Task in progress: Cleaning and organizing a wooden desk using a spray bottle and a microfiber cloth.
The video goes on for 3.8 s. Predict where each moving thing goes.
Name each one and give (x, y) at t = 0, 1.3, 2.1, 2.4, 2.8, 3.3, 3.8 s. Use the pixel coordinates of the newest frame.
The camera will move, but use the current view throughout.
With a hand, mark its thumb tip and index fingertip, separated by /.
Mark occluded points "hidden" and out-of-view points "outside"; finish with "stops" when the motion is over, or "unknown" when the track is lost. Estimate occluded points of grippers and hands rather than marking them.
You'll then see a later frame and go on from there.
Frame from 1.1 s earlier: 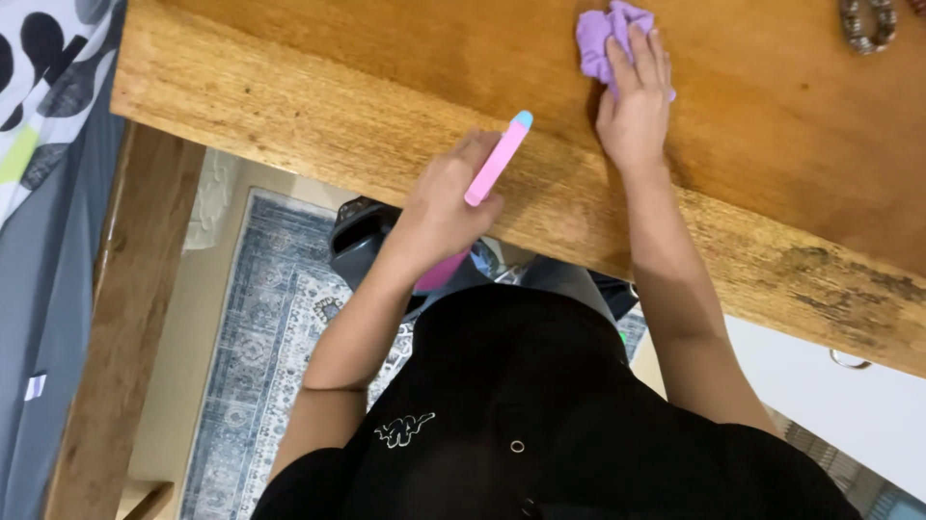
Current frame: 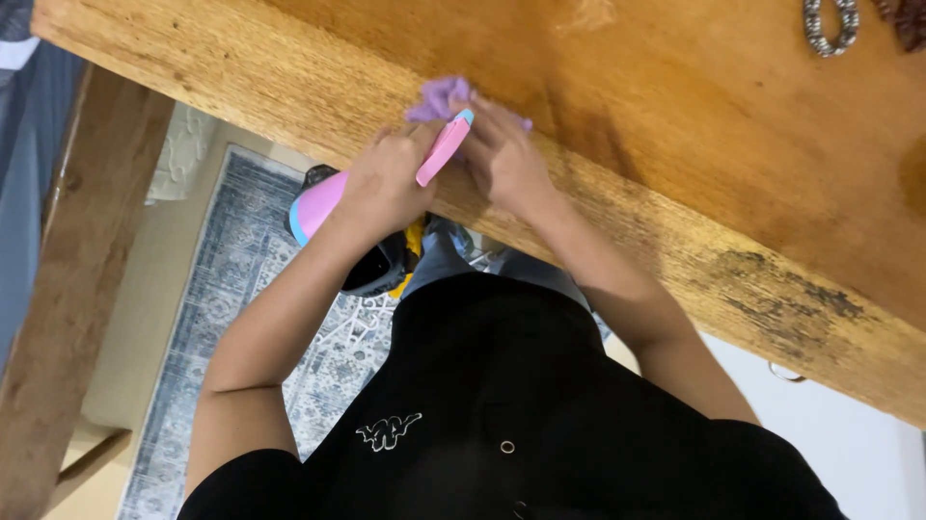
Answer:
pink and blue spray bottle: (369, 185) (402, 167) (481, 158) (482, 141) (476, 133) (495, 90) (514, 58)
purple microfiber cloth: (457, 108) (523, 149) (689, 84) (651, 89) (595, 85) (619, 1) outside
left hand: (429, 167)/(443, 131) (463, 145)/(466, 104) (542, 143)/(564, 115) (540, 128)/(563, 109) (519, 109)/(555, 75) (544, 69)/(578, 49) (581, 27)/outside
right hand: (452, 147)/(438, 109) (553, 158)/(521, 142) (680, 126)/(676, 82) (660, 115)/(655, 79) (590, 106)/(588, 65) (603, 35)/outside outside

